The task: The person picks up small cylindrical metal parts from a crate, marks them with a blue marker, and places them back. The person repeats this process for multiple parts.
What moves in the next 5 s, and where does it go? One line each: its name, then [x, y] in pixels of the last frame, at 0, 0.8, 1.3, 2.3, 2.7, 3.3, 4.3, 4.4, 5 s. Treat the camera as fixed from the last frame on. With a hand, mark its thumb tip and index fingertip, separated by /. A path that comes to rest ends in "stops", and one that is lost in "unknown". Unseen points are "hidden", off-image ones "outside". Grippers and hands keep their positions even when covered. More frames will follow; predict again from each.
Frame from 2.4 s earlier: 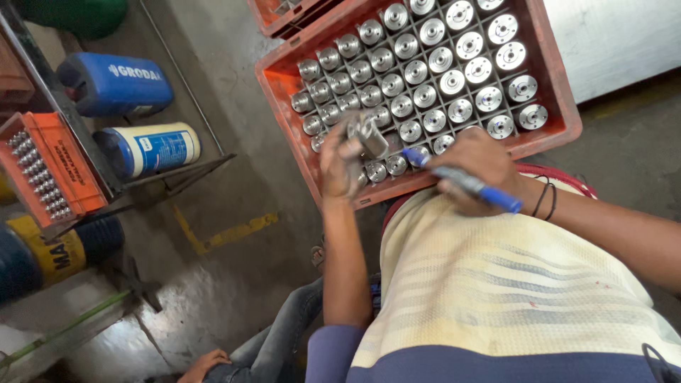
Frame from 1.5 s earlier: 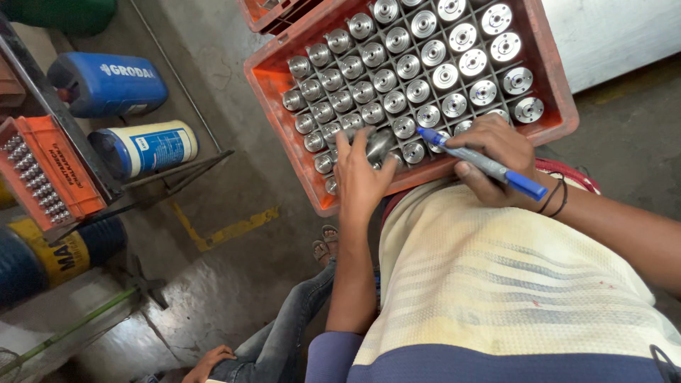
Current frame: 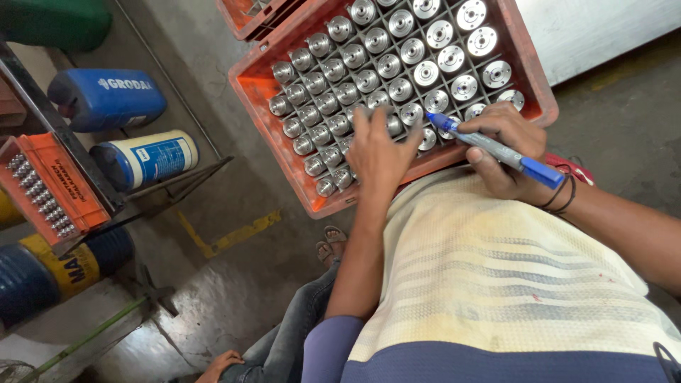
blue marker pen: [495, 150] [472, 171] [528, 149] [494, 176] [524, 162] [517, 152] [513, 144] [513, 144] [484, 176]
cylindrical metal part: [412, 114] [406, 112] [412, 123] [414, 117] [414, 115] [356, 138] [413, 113] stops
cylindrical metal part: [436, 101] [436, 101] [436, 101] [422, 111] [437, 103] stops
cylindrical metal part: [425, 138] [425, 138] [425, 138] [425, 138] [425, 138] [425, 138] [425, 138] [424, 138] [404, 117]
left hand: [419, 127]/[389, 113] [402, 98]/[402, 86] [427, 135]/[404, 108] [427, 93]/[419, 82] [438, 129]/[418, 99] [346, 151]/[353, 115] [431, 142]/[399, 132] [435, 147]/[406, 140] [384, 96]/[411, 91]
right hand: [471, 147]/[469, 128] [451, 171]/[445, 157] [504, 143]/[501, 124] [469, 175]/[465, 159] [500, 155]/[499, 136] [491, 146]/[490, 127] [487, 141]/[487, 120] [489, 140]/[488, 120] [457, 174]/[453, 162]

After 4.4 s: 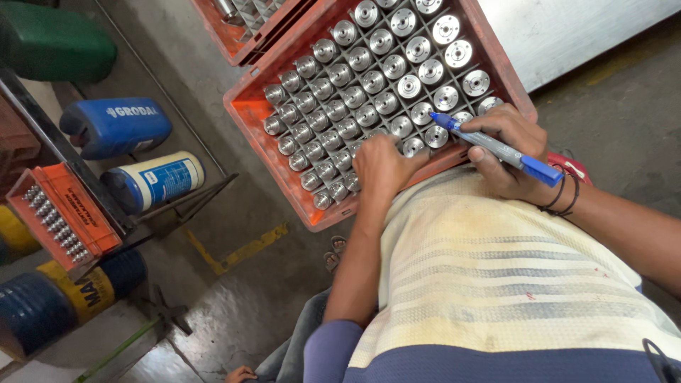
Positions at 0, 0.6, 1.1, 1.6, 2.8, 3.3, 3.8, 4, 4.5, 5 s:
blue marker pen: [496, 149] [469, 182] [509, 163] [519, 158] [521, 162] [453, 190] [452, 186] [472, 178] [464, 177] [440, 181]
cylindrical metal part: [413, 148] [391, 129] [403, 152] hidden [405, 148] stops
cylindrical metal part: [436, 136] [436, 136] [436, 136] [417, 136] [428, 136] stops
cylindrical metal part: [390, 160] [390, 160] [390, 160] [390, 160] [390, 160] [373, 142] [376, 150] [378, 157] [388, 162] [388, 162]
cylindrical metal part: hidden hidden hidden hidden hidden hidden hidden hidden [358, 172] [369, 151]
left hand: [426, 155]/[398, 149] [372, 110]/[398, 103] [409, 155]/[398, 135] [426, 147]/[414, 122] [400, 146]/[385, 143] [352, 130]/[378, 117] [366, 136]/[371, 120] [375, 151]/[374, 143] [376, 174]/[362, 160] [345, 135]/[359, 122]
right hand: [472, 147]/[470, 127] [444, 181]/[439, 171] [483, 159]/[479, 141] [491, 155]/[488, 135] [498, 160]/[496, 139] [427, 195]/[425, 181] [431, 189]/[424, 174] [446, 177]/[440, 160] [435, 180]/[429, 162] [413, 181]/[406, 168]

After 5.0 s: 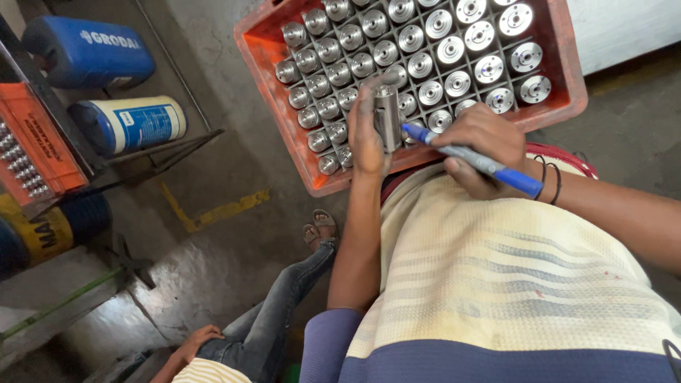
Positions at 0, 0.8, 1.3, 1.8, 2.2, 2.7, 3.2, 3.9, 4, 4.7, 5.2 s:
blue marker pen: [471, 159] [472, 154] [439, 184] [448, 165] [481, 124] [643, 61] [635, 109] [659, 98] [663, 93] outside [626, 130]
cylindrical metal part: [387, 118] [388, 139] [388, 139] hidden hidden hidden hidden hidden hidden hidden hidden
cylindrical metal part: hidden [364, 150] [356, 136] [363, 129] [366, 152] hidden hidden hidden hidden hidden hidden
cylindrical metal part: [488, 68] [488, 68] [488, 68] [488, 68] [488, 68] [488, 68] [497, 79] [475, 85] [482, 74] hidden hidden
left hand: [366, 96]/[382, 84] [376, 148]/[350, 140] [331, 113]/[361, 100] [361, 117]/[359, 100] [366, 160]/[358, 140] [492, 88]/[458, 72] [481, 63]/[496, 48] [485, 89]/[457, 68] [498, 91]/[472, 62] [518, 81]/[484, 55] [476, 54]/[490, 41]
right hand: [442, 155]/[436, 139] [447, 153]/[441, 137] [420, 181]/[411, 170] [423, 166]/[415, 153] [459, 122]/[452, 107] [611, 59]/[597, 42] [598, 121]/[591, 105] [618, 101]/[612, 81] [622, 96]/[615, 74] [644, 81]/[632, 60] [588, 134]/[583, 117]

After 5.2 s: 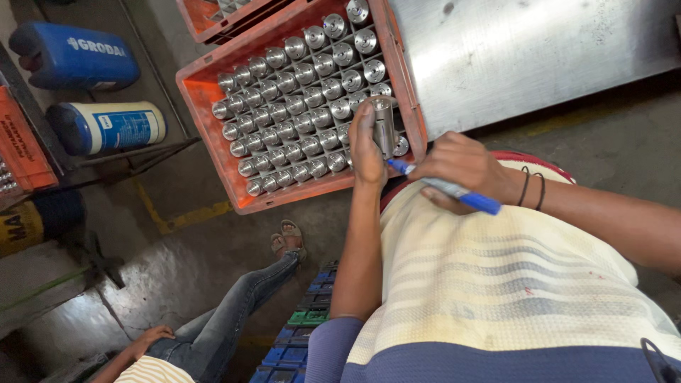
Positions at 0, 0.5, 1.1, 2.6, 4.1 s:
blue marker pen: [444, 185] [464, 161] [449, 165] [437, 169] [429, 147]
cylindrical metal part: [359, 101] [359, 101] [338, 108] hidden hidden
cylindrical metal part: [380, 93] [380, 93] [380, 93] [363, 111] [382, 94]
cylindrical metal part: [352, 81] [352, 81] [352, 81] [352, 81] [367, 100]
left hand: [367, 112]/[382, 101] [389, 123]/[376, 109] [326, 119]/[322, 84] [334, 91]/[363, 82] [352, 82]/[366, 72]
right hand: [422, 185]/[416, 173] [440, 162]/[435, 149] [428, 160]/[421, 148] [419, 168]/[414, 157] [407, 150]/[406, 138]

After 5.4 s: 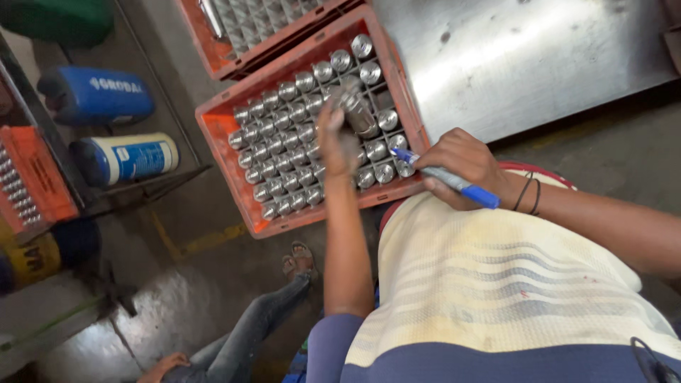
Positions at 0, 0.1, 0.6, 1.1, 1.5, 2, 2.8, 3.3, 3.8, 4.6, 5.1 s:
blue marker pen: [445, 178] [438, 172] [447, 163] [447, 164] [432, 183] [444, 164] [456, 157] [441, 157] [446, 151] [429, 148] [432, 162]
cylindrical metal part: [358, 110] [372, 119] [382, 130] [379, 98] stops
cylindrical metal part: [349, 84] [349, 84] [349, 84] [349, 84] [357, 114] [379, 131] [362, 103] [351, 85] stops
cylindrical metal part: [370, 73] [370, 73] [370, 73] [370, 73] [370, 73] [370, 73] [353, 82] [376, 122] [360, 86] [371, 74] [371, 74]
cylindrical metal part: [340, 61] [340, 61] [340, 61] [340, 61] [340, 61] [340, 61] [340, 61] [340, 61] [340, 61] [379, 111] [369, 115]
left hand: [337, 115]/[344, 88] [354, 103]/[380, 93] [377, 118]/[381, 104] [366, 96]/[340, 86] [336, 100]/[359, 88] [375, 115]/[376, 103] [362, 86]/[344, 67] [355, 100]/[376, 97] [375, 92]/[352, 69] [367, 94]/[381, 85] [358, 95]/[366, 83]
right hand: [428, 176]/[421, 162] [421, 175]/[416, 162] [425, 162]/[421, 150] [428, 165]/[423, 153] [416, 182]/[411, 172] [422, 164]/[420, 155] [432, 156]/[428, 143] [422, 156]/[418, 146] [425, 151]/[422, 138] [408, 149]/[406, 138] [415, 164]/[408, 154]

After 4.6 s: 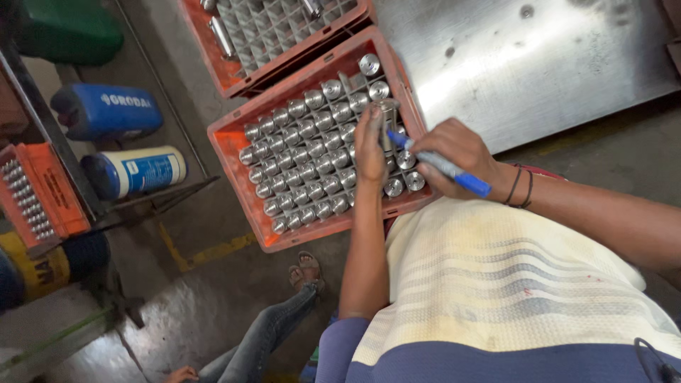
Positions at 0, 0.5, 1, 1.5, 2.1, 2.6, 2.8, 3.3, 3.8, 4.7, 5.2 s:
blue marker pen: [438, 163] [442, 176] [451, 165] [439, 158] [444, 172] [468, 162] [465, 168] [442, 195] [448, 209] [477, 177] [475, 175]
cylindrical metal part: [387, 126] [378, 130] [364, 105] [350, 78] stops
cylindrical metal part: [369, 65] [369, 65] [368, 65] [382, 112] [377, 110] [370, 67] stops
cylindrical metal part: [393, 187] [393, 187] [393, 187] [393, 187] [393, 187] [393, 187] [395, 186] [385, 166] [385, 173] [370, 167] [355, 155]
left hand: [376, 109]/[389, 100] [367, 111]/[375, 99] [382, 70]/[359, 56] [371, 93]/[395, 93] [373, 93]/[379, 90] [375, 156]/[365, 152] [402, 194]/[380, 181] [366, 145]/[386, 141] [374, 156]/[384, 144] [382, 160]/[376, 156] [375, 161]/[367, 146]
right hand: [418, 163]/[416, 153] [425, 179]/[418, 169] [432, 165]/[428, 153] [423, 161]/[418, 150] [427, 170]/[422, 161] [447, 160]/[443, 147] [443, 168]/[439, 154] [427, 201]/[419, 189] [430, 209]/[423, 199] [454, 175]/[452, 163] [451, 174]/[449, 162]

